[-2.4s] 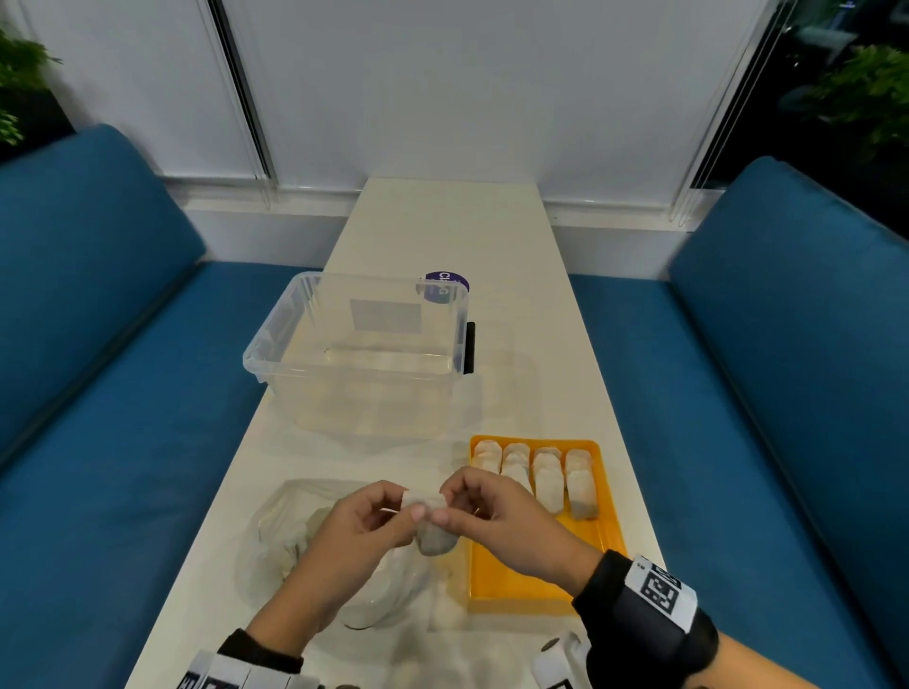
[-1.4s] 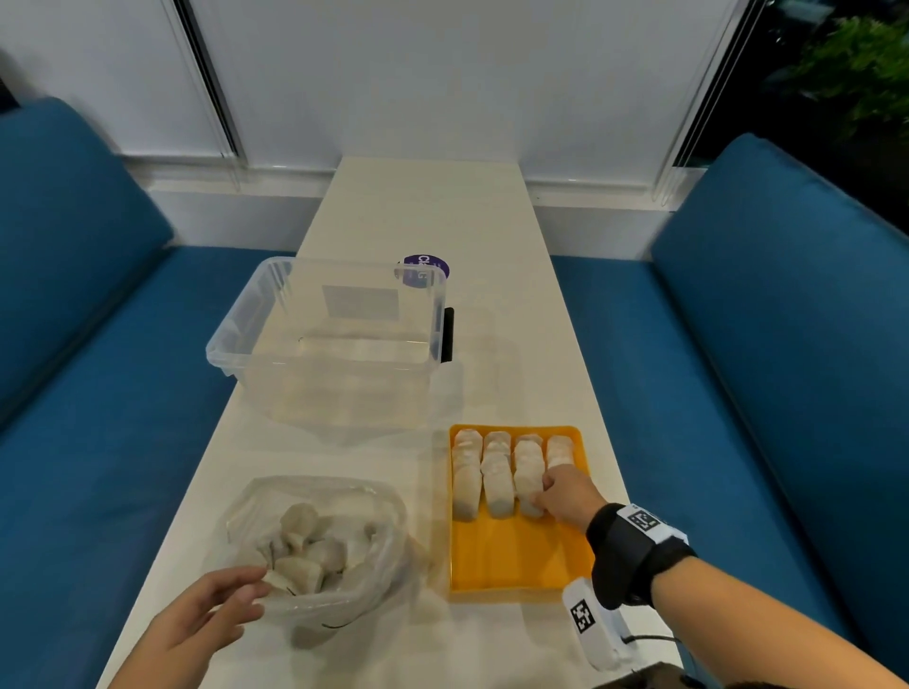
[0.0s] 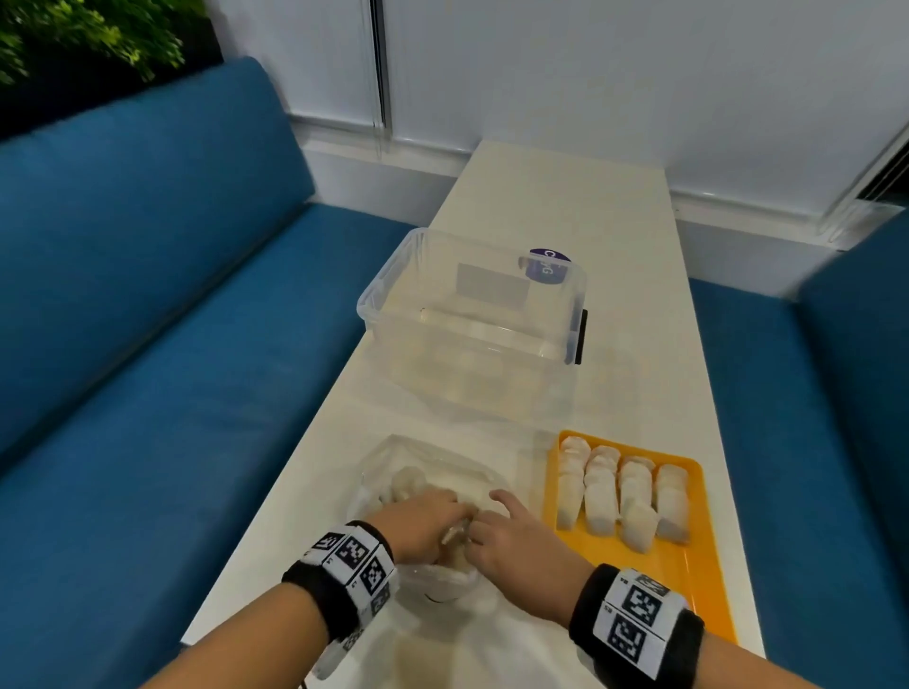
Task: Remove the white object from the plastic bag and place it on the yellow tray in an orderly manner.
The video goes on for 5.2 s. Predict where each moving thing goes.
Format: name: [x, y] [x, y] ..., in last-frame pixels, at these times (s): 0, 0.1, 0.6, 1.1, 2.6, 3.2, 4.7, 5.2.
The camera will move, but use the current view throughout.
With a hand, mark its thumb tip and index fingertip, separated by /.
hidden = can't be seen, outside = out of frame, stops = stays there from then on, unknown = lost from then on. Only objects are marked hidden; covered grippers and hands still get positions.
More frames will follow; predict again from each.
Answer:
bunch of white pouches: hidden hidden [459, 540] [468, 531] [513, 470] [527, 485] [509, 493] [510, 494]
white pouch: hidden hidden hidden hidden hidden [615, 503] [707, 548] [707, 542]
left hand: [449, 543]/[470, 520] [456, 550]/[471, 522] [473, 555]/[482, 501] [474, 541]/[470, 532] [528, 488]/[544, 463] [559, 493]/[550, 470] [544, 524]/[520, 478] [547, 517]/[523, 480]
right hand: [520, 600]/[505, 592] [523, 606]/[504, 595] [538, 605]/[522, 604] [534, 600]/[507, 585] [536, 468]/[560, 445] [564, 490]/[572, 448] [678, 520]/[683, 539] [699, 513]/[693, 515]

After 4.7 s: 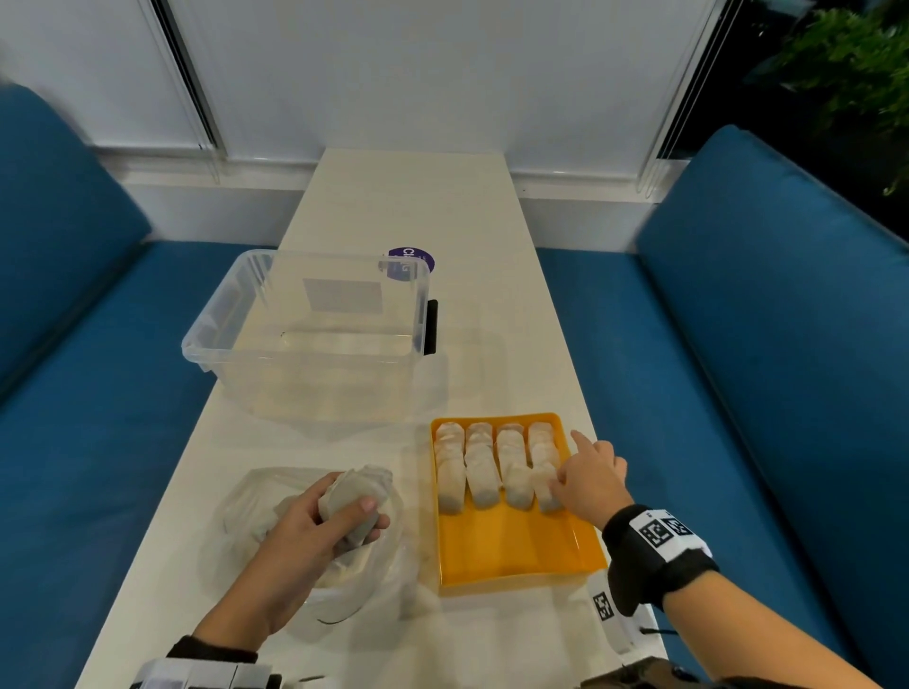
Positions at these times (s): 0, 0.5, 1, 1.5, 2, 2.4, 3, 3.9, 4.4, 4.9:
bunch of white pouches: [354, 501] [354, 503] [355, 503] [364, 496] [373, 502] [373, 502] [326, 501] [310, 510] [355, 509] [365, 514]
white pouch: hidden hidden hidden hidden [390, 488] [396, 493] [456, 466] [452, 502] [448, 509] [448, 509]
left hand: [374, 524]/[378, 480] [376, 516]/[381, 482] [375, 520]/[382, 483] [388, 518]/[389, 483] [409, 510]/[398, 484] [414, 524]/[395, 493] [357, 490]/[350, 489] [337, 493]/[334, 496] [369, 505]/[376, 493] [381, 484]/[387, 496]
right hand: [547, 471]/[556, 486] [561, 459]/[560, 462] [545, 484]/[535, 479] [527, 458]/[519, 447] [397, 491]/[414, 497] [392, 495]/[377, 473] [462, 451]/[461, 449] [460, 491]/[456, 476] [416, 486]/[421, 482] [425, 486]/[416, 487]

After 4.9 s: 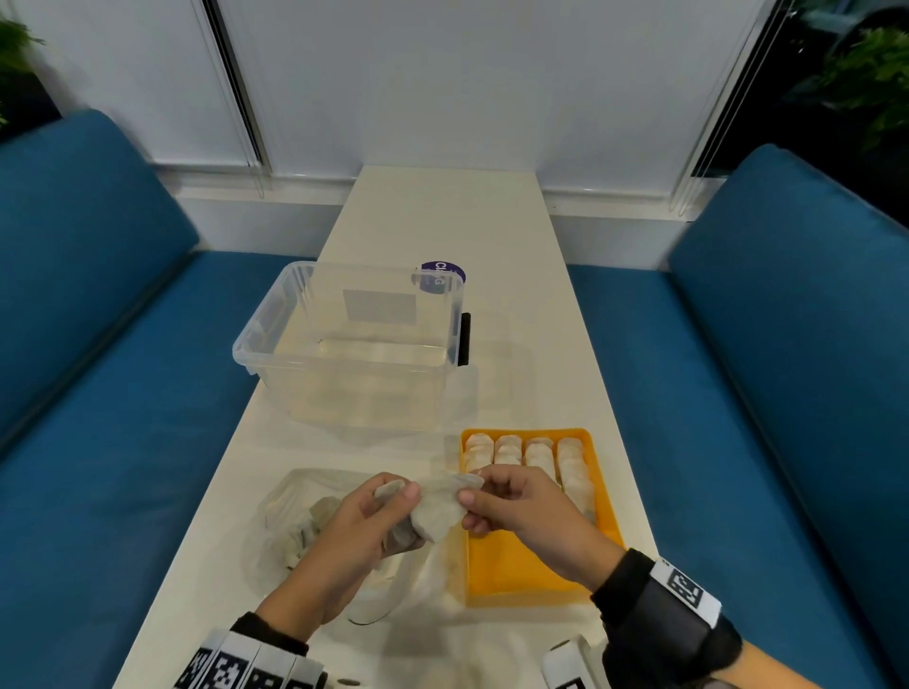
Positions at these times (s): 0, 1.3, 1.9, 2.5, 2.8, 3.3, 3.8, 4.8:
bunch of white pouches: [402, 517] [384, 520] [405, 509] [414, 516] [444, 514] [408, 507] [387, 526] [440, 511]
white pouch: [442, 504] [516, 509] stops
white pouch: hidden [417, 500] [444, 495] [475, 481] [483, 507] [548, 476] [548, 513] hidden
left hand: [418, 489]/[422, 501] [406, 489]/[403, 507] [427, 498]/[431, 498] [448, 504]/[444, 500] [484, 516]/[475, 520] [441, 498]/[440, 508] [418, 518]/[418, 526] [467, 540]/[471, 515]
right hand: [459, 493]/[450, 494] [519, 491]/[519, 484] [455, 483]/[452, 499] [484, 467]/[477, 473] [479, 492]/[477, 494] [556, 461]/[555, 465] [548, 497]/[549, 503] [451, 487]/[451, 487]

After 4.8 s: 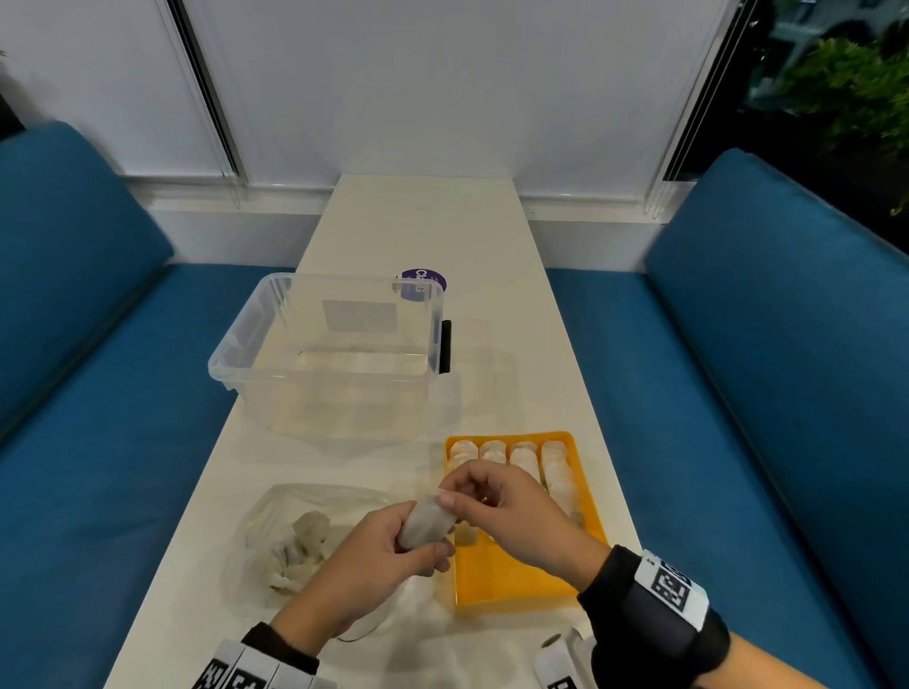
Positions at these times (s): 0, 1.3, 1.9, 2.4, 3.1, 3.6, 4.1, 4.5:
bunch of white pouches: [425, 521] [570, 520] stops
left hand: [452, 549]/[456, 523] [318, 558]/[339, 546] [302, 562]/[323, 553] [306, 548]/[326, 540] [307, 560]/[319, 524] [355, 569]/[358, 530] [393, 574]/[373, 507] [379, 592]/[383, 565]
right hand: [435, 496]/[435, 497] [568, 505]/[571, 510] [574, 485]/[570, 483] [574, 508]/[560, 498] [418, 592]/[387, 610] [434, 602]/[407, 620] [425, 590]/[409, 620] [441, 579]/[428, 600]

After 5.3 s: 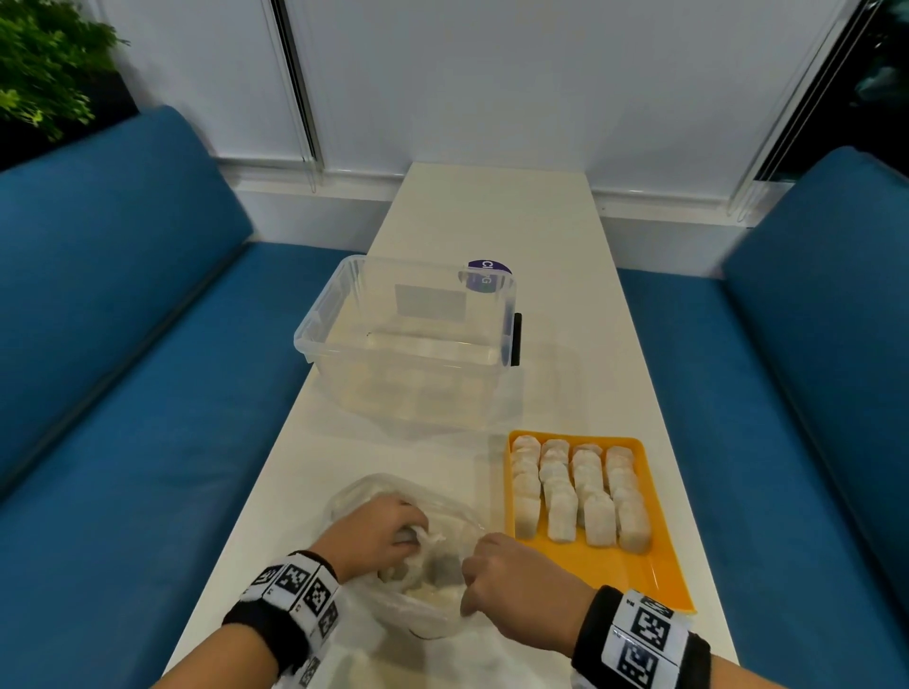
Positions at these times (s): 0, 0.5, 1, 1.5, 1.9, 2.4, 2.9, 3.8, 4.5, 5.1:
bunch of white pouches: [409, 543] [403, 517] [396, 488] [388, 441] [394, 426] [433, 468] [473, 495] [469, 506] [362, 521] [377, 529]
white pouch: hidden hidden hidden hidden hidden [435, 429] [515, 449] [524, 444] [543, 511] [529, 527]
white pouch: hidden hidden hidden hidden hidden hidden hidden [474, 451] [351, 456] [369, 468]
left hand: [420, 538]/[431, 520] [394, 545]/[410, 528] [413, 501]/[411, 482] [419, 431]/[421, 419] [435, 411]/[430, 397] [454, 431]/[461, 412] [506, 424]/[527, 439] [512, 470]/[512, 451] [400, 466]/[394, 459] [422, 479]/[412, 474]
right hand: [489, 606]/[473, 627] [494, 616]/[480, 628] [468, 558]/[448, 561] [421, 510]/[419, 466] [413, 472]/[405, 488] [483, 450]/[478, 438] [520, 438]/[523, 444] [552, 441]/[539, 439] [545, 500]/[548, 499] [528, 508]/[531, 505]

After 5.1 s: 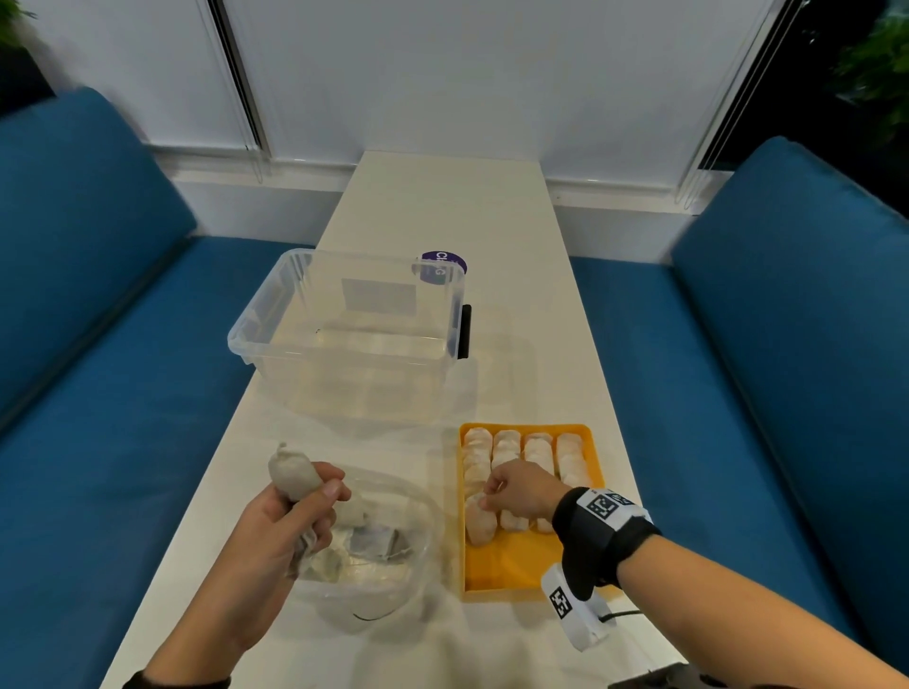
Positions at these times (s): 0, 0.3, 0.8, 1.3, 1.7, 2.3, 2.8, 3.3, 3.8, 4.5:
bunch of white pouches: [304, 538] [324, 536] [378, 535] [419, 507] [422, 519] [320, 541] [240, 559] [286, 534] [401, 520] [457, 499]
white pouch: [294, 475] [316, 469] [370, 466] [424, 476] [456, 461] [520, 499] [512, 515] [514, 516] [516, 521] hidden
left hand: [349, 483]/[346, 477] [362, 484]/[362, 483] [411, 495]/[415, 470] [456, 487]/[460, 481] [444, 468]/[453, 498] [325, 471]/[346, 483] [262, 507]/[283, 512] [304, 490]/[324, 493] [418, 506]/[422, 466] [424, 494]/[443, 485]
right hand: [479, 500]/[482, 496] [483, 497]/[487, 500] [464, 444]/[468, 450] [424, 473]/[425, 465] [468, 435]/[465, 437] [522, 486]/[523, 484] [511, 503]/[513, 496] [516, 496]/[524, 486] [478, 468]/[486, 475] [474, 480]/[467, 491]

